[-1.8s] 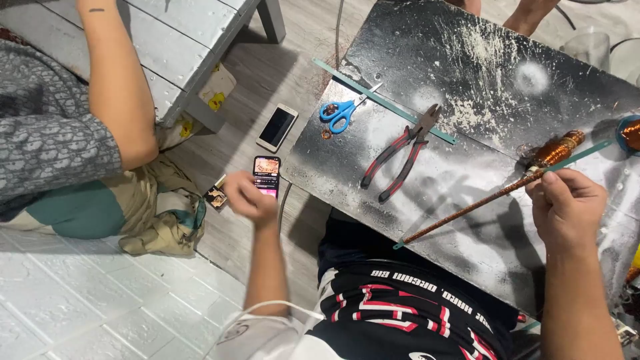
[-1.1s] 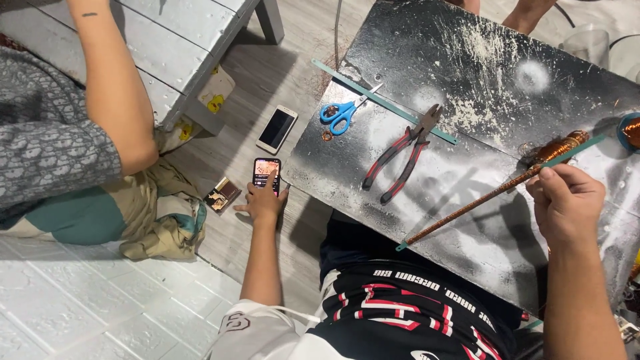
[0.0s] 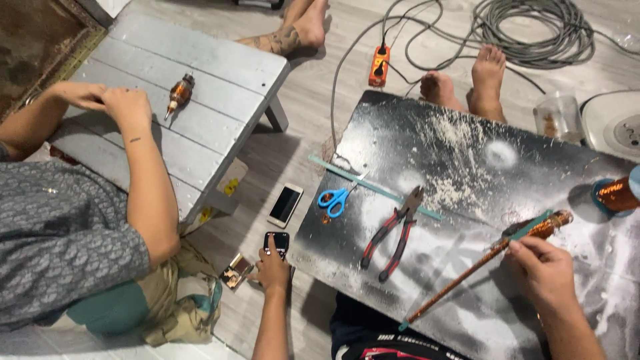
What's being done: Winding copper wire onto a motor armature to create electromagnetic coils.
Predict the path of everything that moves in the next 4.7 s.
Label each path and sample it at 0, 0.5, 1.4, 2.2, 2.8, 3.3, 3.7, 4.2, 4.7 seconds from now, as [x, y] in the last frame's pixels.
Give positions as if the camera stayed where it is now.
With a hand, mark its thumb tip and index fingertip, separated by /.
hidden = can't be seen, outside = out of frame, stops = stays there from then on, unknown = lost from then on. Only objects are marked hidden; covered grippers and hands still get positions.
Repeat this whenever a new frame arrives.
teal saw blade wound with copper wire: [476, 266] [472, 275] [461, 250] [482, 268] [479, 255] [477, 257] [480, 256] [473, 261] [466, 251]
left hand: [288, 261]/[270, 234] [300, 261]/[272, 238] [323, 248]/[322, 239] [510, 260]/[514, 234] [505, 249]/[500, 237] [507, 262]/[514, 239] [497, 251]/[519, 236] [500, 247]/[517, 231] [488, 232]/[502, 217]
right hand: [516, 246]/[511, 246] [505, 263]/[500, 258] [493, 230]/[489, 227] [513, 250]/[508, 243] [514, 240]/[512, 241] [518, 243]/[515, 244] [515, 245]/[514, 242] [526, 248]/[518, 258] [538, 245]/[524, 253]

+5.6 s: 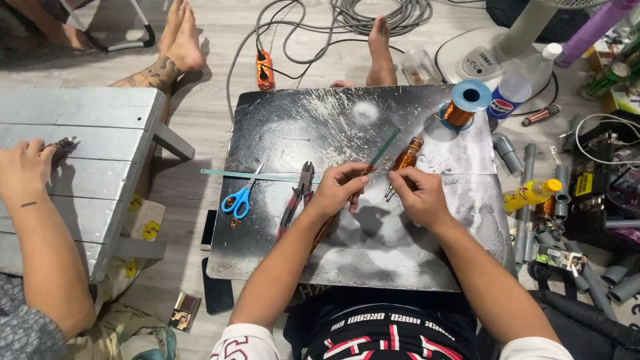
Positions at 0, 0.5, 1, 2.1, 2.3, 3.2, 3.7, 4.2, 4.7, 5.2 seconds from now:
left hand: [365, 178]/[371, 169] [369, 181]/[368, 168] [368, 178]/[369, 171] [372, 181]/[372, 177] [372, 179]/[379, 180] [375, 182]/[373, 169] [368, 178]/[365, 170] [366, 173]/[367, 170] [367, 174]/[361, 171] [367, 175]/[367, 177]

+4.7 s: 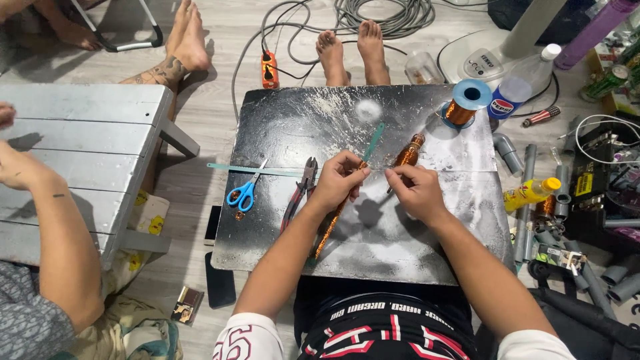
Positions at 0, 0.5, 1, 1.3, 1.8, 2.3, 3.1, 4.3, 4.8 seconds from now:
teal saw blade wound with copper wire: [348, 192] [347, 195] [347, 196] [347, 197] [354, 193] [368, 205] [383, 200] [389, 192] [389, 190]
black smartphone: [220, 280] [220, 280] [220, 280] [220, 280] [220, 280] [220, 280] [220, 280] [222, 268] [223, 262]
left hand: [367, 169]/[361, 167] [367, 171]/[366, 172] [369, 179]/[363, 173] [367, 175]/[361, 176] [366, 169]/[373, 175] [381, 181]/[384, 199] [220, 266]/[205, 265] [223, 261]/[231, 257] [207, 251]/[223, 251]
right hand: [385, 171]/[386, 178] [385, 172]/[386, 179] [386, 171]/[387, 179] [385, 173]/[387, 181] [386, 172]/[388, 180] [383, 186]/[377, 177] [410, 164]/[404, 164] [410, 168]/[406, 168] [408, 166]/[412, 174]

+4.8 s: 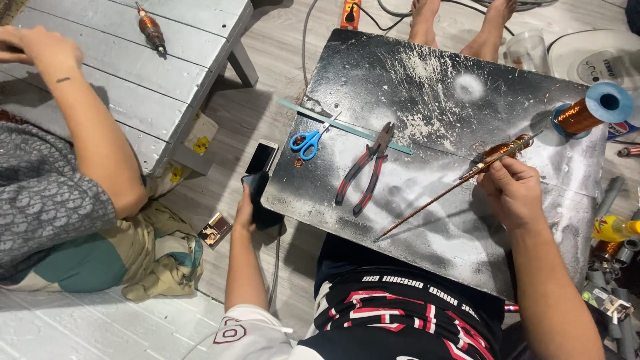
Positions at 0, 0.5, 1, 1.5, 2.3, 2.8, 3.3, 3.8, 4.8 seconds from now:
teal saw blade wound with copper wire: [461, 182] [461, 183] [457, 183] [458, 178] [463, 174] [448, 161] [440, 164] [441, 163] [436, 175]
left hand: [245, 184]/[257, 188] [243, 182]/[258, 187] [240, 182]/[253, 188] [252, 186]/[247, 193] [483, 175]/[487, 153] [476, 159]/[479, 142] [480, 157]/[477, 147] [479, 155]/[469, 151] [477, 157]/[472, 149]
right hand: [494, 164]/[494, 174] [494, 164]/[496, 177] [493, 165]/[494, 178] [496, 160]/[492, 157] [504, 157]/[495, 151] [496, 157]/[490, 155] [489, 160]/[486, 156] [492, 158]/[490, 155] [496, 159]/[494, 155]

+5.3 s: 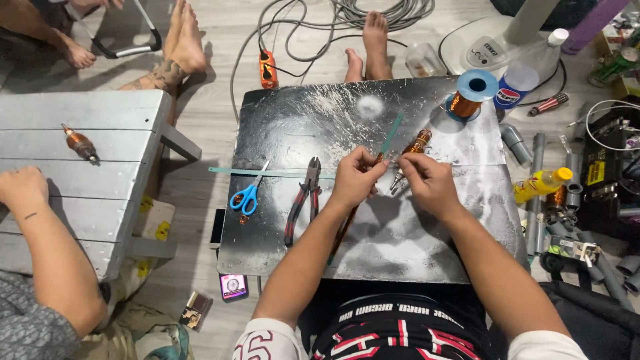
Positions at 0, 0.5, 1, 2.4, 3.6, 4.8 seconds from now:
left hand: [385, 163]/[375, 169] [379, 159]/[367, 164] [378, 161]/[369, 168] [379, 164]/[370, 166] [381, 161]/[371, 159] [385, 161]/[385, 158]

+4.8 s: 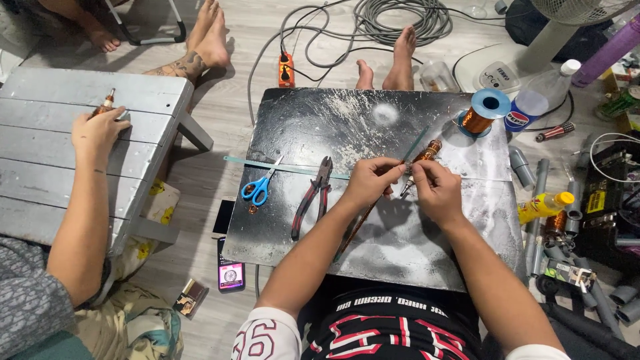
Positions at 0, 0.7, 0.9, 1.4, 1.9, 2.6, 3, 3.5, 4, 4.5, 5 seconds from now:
teal saw blade wound with copper wire: [380, 190] [378, 187] [378, 187] [377, 189] [375, 190] [375, 194] [382, 197] [378, 192] [366, 189] [357, 184] [358, 182]
left hand: [404, 168]/[403, 165] [401, 165]/[401, 161] [406, 172]/[399, 161] [399, 168]/[394, 160] [401, 166]/[398, 164] [399, 167]/[396, 165] [402, 167]/[403, 166] [399, 165]/[401, 164] [387, 154]/[388, 160] [361, 139]/[368, 145] [363, 138]/[369, 142]
right hand: [414, 166]/[411, 168] [413, 167]/[409, 167] [412, 167]/[410, 166] [412, 168]/[409, 168] [411, 168]/[408, 170] [410, 168]/[407, 172] [412, 168]/[408, 173] [412, 168]/[407, 173] [415, 171]/[410, 177] [420, 172]/[415, 179] [400, 187]/[401, 178]

